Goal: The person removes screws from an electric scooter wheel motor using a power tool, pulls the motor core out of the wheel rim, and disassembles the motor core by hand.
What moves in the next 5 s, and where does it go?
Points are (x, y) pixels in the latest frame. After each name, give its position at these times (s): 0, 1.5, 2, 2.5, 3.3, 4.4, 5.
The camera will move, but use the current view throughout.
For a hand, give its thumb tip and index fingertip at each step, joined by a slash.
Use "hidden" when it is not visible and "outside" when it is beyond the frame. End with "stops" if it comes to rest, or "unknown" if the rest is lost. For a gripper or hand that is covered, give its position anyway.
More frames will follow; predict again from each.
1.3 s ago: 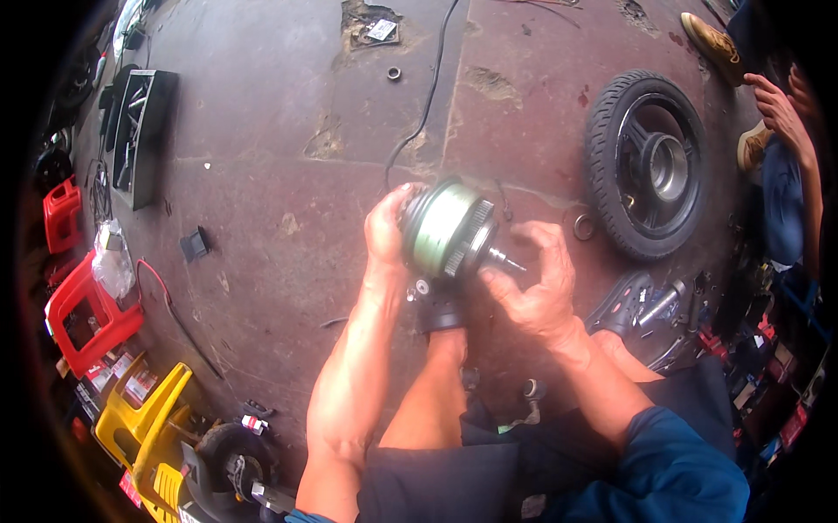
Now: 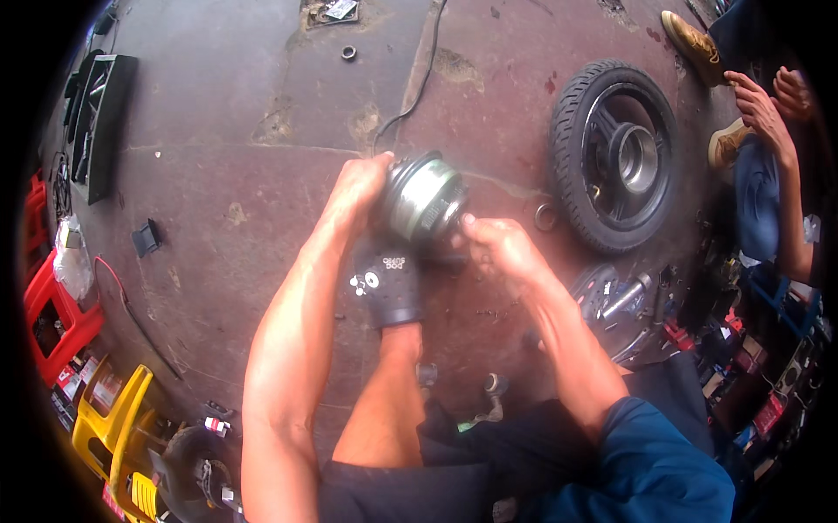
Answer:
green-banded hub motor core with cable: (423, 199) (442, 169) (440, 166) (441, 171) (445, 175) (440, 177) (423, 185)
left hand: (387, 153)/(390, 177) (401, 130)/(408, 138) (404, 131)/(409, 136) (404, 133)/(409, 138) (408, 133)/(414, 138) (403, 133)/(411, 141) (389, 139)/(390, 151)
right hand: (466, 216)/(459, 243) (478, 194)/(476, 201) (501, 191)/(485, 219) (491, 191)/(468, 221) (484, 198)/(470, 225) (467, 216)/(473, 233) (447, 226)/(453, 233)

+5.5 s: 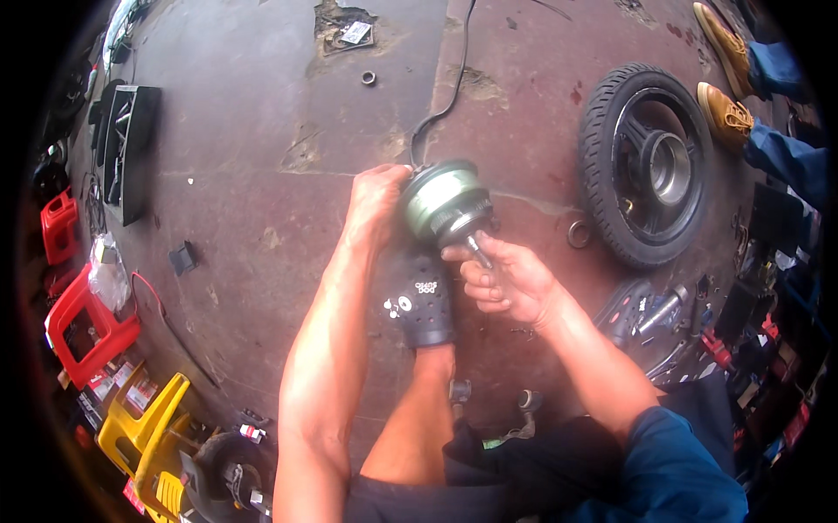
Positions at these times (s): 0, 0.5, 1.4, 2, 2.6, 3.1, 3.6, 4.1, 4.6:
green-banded hub motor core with cable: (445, 203) (436, 211) (433, 211) (426, 207) (421, 210) (421, 211) (423, 218) stops
left hand: (409, 167)/(416, 172) (405, 167)/(412, 177) (396, 169)/(395, 172) (427, 257)/(426, 215) (433, 274)/(438, 237) (436, 261)/(430, 232) (380, 269)/(378, 258) (386, 270)/(385, 258) (406, 268)/(402, 253)
right hand: (482, 232)/(454, 258) (455, 252)/(448, 275) (441, 257)/(440, 276) (439, 256)/(437, 278) (441, 260)/(434, 280) (437, 259)/(435, 282) (435, 265)/(429, 284) stops

